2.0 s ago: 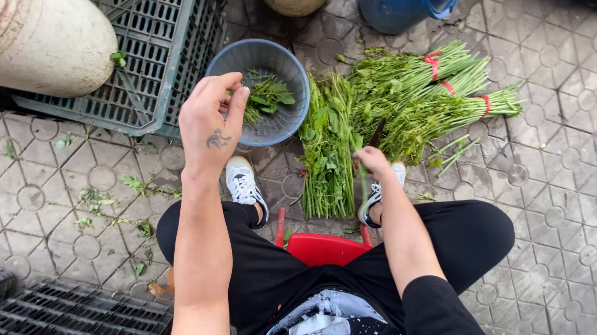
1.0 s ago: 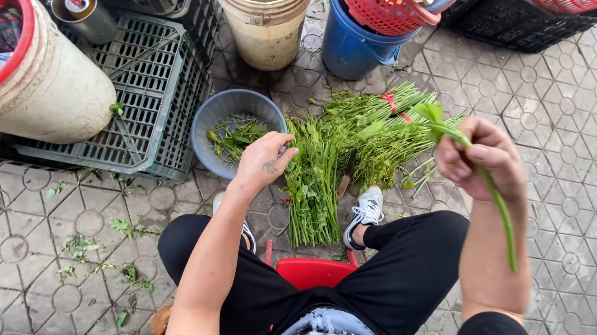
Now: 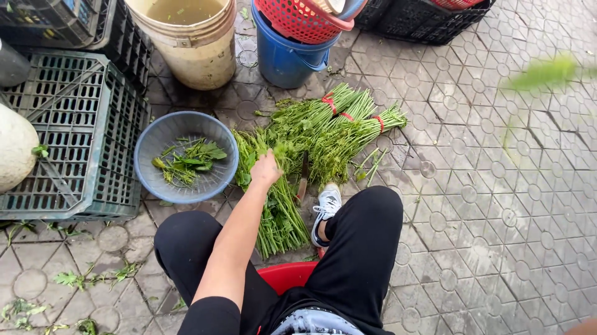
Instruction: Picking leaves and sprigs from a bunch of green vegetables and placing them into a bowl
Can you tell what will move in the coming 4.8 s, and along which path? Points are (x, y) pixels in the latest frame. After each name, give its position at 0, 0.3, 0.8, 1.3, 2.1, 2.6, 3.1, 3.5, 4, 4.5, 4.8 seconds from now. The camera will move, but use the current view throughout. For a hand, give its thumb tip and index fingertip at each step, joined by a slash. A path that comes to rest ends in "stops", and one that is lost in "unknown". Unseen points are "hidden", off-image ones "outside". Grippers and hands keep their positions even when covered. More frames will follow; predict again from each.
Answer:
green shoot with curly tendril: (550, 74) (384, 86) (236, 133) (236, 145) (218, 157) (210, 161) (199, 156) (149, 157) (195, 148) (208, 149) (217, 136)
left hand: (282, 173)/(273, 158) (300, 141)/(302, 132) (236, 145)/(241, 140) (220, 165)/(226, 157) (212, 158)/(218, 147) (205, 157)/(210, 154) (192, 160)/(196, 156) (138, 162)/(142, 157) (184, 156)/(187, 151) (226, 154)/(215, 142) (229, 132)/(225, 121)
right hand: (573, 172)/(590, 142) (362, 147)/(367, 123) (267, 173)/(263, 159) (284, 119)/(279, 103) (257, 144)/(254, 140) (253, 142)/(252, 141) (258, 104)/(253, 101) (277, 73)/(278, 73) (220, 114)/(218, 107) (223, 124)/(222, 122) (223, 124)/(224, 122)

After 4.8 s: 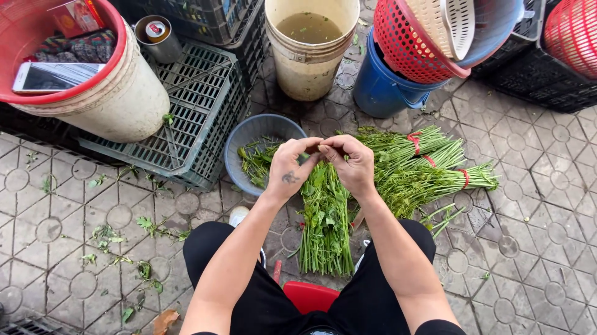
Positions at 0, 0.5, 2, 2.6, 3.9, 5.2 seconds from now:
green shoot with curly tendril: (312, 154) (315, 153) (320, 158) (321, 151) (300, 167) (304, 165)
left hand: (323, 152)/(323, 142) (317, 153)/(319, 147) (322, 152)/(318, 150) (320, 164)/(321, 166) (295, 178)/(297, 179) (315, 178)/(318, 181)
right hand: (321, 145)/(323, 143) (331, 147)/(332, 149) (336, 157)/(337, 156) (367, 142)/(379, 132) (337, 140)/(332, 136) (317, 151)/(314, 152)

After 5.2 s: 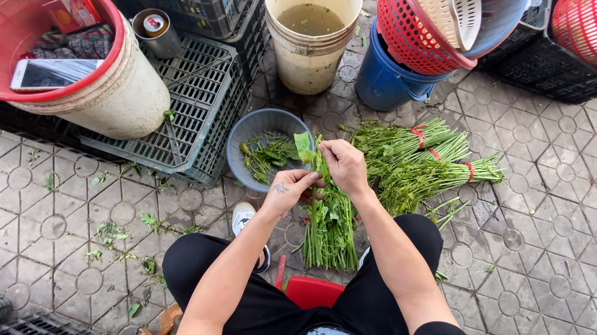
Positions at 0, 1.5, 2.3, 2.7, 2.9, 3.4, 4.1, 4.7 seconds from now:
green shoot with curly tendril: (307, 160) (317, 166) (315, 163) (275, 142) (236, 134) (252, 147) (273, 160) (370, 177)
left hand: (318, 173)/(322, 176) (314, 178)/(313, 178) (307, 171)/(308, 168) (271, 157)/(273, 154) (239, 147)/(249, 144) (252, 145)/(266, 147) (296, 162)/(297, 154) (346, 218)/(365, 192)
right hand: (321, 146)/(317, 147) (331, 169)/(329, 166) (317, 168)/(318, 169) (382, 114)/(381, 112) (344, 126)/(350, 115) (314, 143)/(313, 136) (299, 170)/(301, 174) (391, 167)/(390, 165)

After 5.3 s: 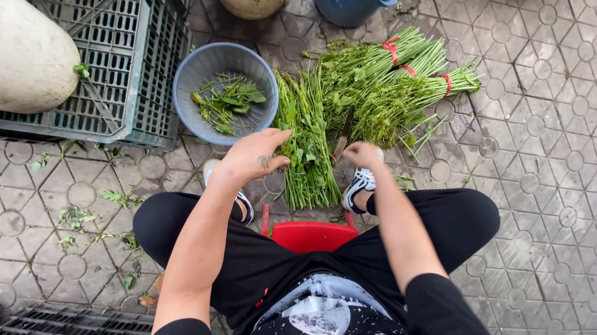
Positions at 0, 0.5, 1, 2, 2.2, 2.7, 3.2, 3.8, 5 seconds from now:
loose bunch of green vegetables: (304, 140) (304, 140) (307, 140) (301, 120) stops
long leafy green shoot: hidden hidden hidden (324, 88) (311, 87) (268, 102) (234, 104) (216, 112) (210, 107)
left hand: (288, 160)/(291, 133) (275, 149)/(268, 145) (309, 156)/(291, 149) (304, 103)/(310, 109) (308, 95)/(314, 100) (274, 109)/(273, 100) (236, 107)/(236, 99) (226, 117)/(220, 114) (210, 113)/(208, 112)
right hand: (343, 153)/(346, 150) (320, 161)/(332, 155) (311, 168)/(320, 163) (312, 130)/(310, 125) (292, 133)/(291, 129) (322, 84)/(318, 75) (291, 80)/(295, 81) (259, 70)/(258, 70) (248, 56)/(245, 54)

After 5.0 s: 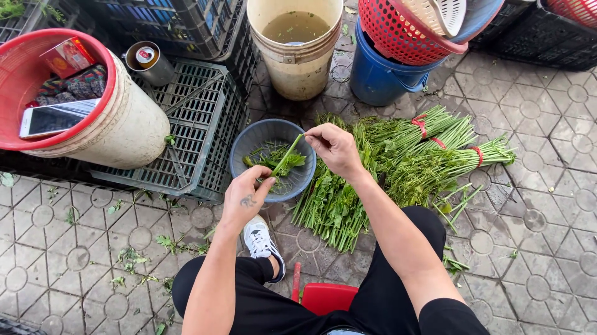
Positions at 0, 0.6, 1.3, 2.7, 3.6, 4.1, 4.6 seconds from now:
long leafy green shoot: (273, 174) (274, 169) (267, 158) (258, 167) (269, 162) (293, 165) (290, 167)
left hand: (272, 178)/(271, 178) (279, 169)/(279, 167) (271, 160)/(267, 157) (263, 164)/(260, 164) (268, 165)/(259, 159) (293, 171)/(292, 164) (287, 170)/(293, 168)
right hand: (307, 138)/(305, 136) (302, 189)/(300, 189) (329, 222)/(328, 216) (308, 137)/(315, 114) (300, 213)/(300, 205) (300, 163)/(299, 162) (307, 165)/(304, 168)

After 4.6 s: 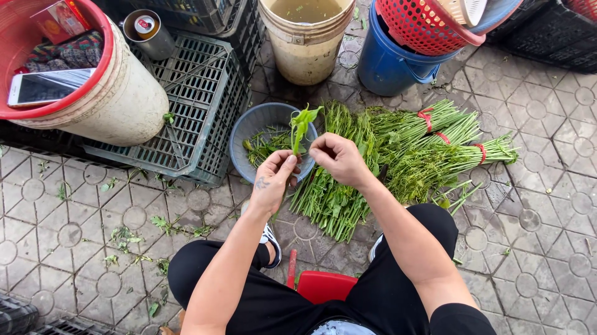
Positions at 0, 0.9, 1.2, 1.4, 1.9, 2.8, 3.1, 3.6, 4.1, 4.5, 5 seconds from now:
long leafy green shoot: (295, 154) (303, 155) (303, 158) (299, 157) (272, 153) (290, 149) (288, 150) (269, 141) (285, 152) (292, 153) (289, 160)
left hand: (292, 156)/(298, 154) (302, 160)/(303, 159) (302, 163)/(302, 162) (297, 163)/(298, 161) (274, 156)/(275, 155) (288, 157)/(288, 158) (285, 155)/(284, 156) (266, 150)/(264, 148) (279, 160)/(282, 154) (298, 163)/(303, 159) (290, 160)/(296, 154)
right hand: (314, 152)/(310, 155) (314, 151)/(312, 146) (310, 160)/(311, 158) (303, 161)/(306, 158) (359, 101)/(357, 100) (300, 142)/(299, 140) (308, 132)/(306, 130) (340, 118)/(343, 109) (308, 146)/(306, 142) (299, 156)/(297, 153) (325, 216)/(327, 218)

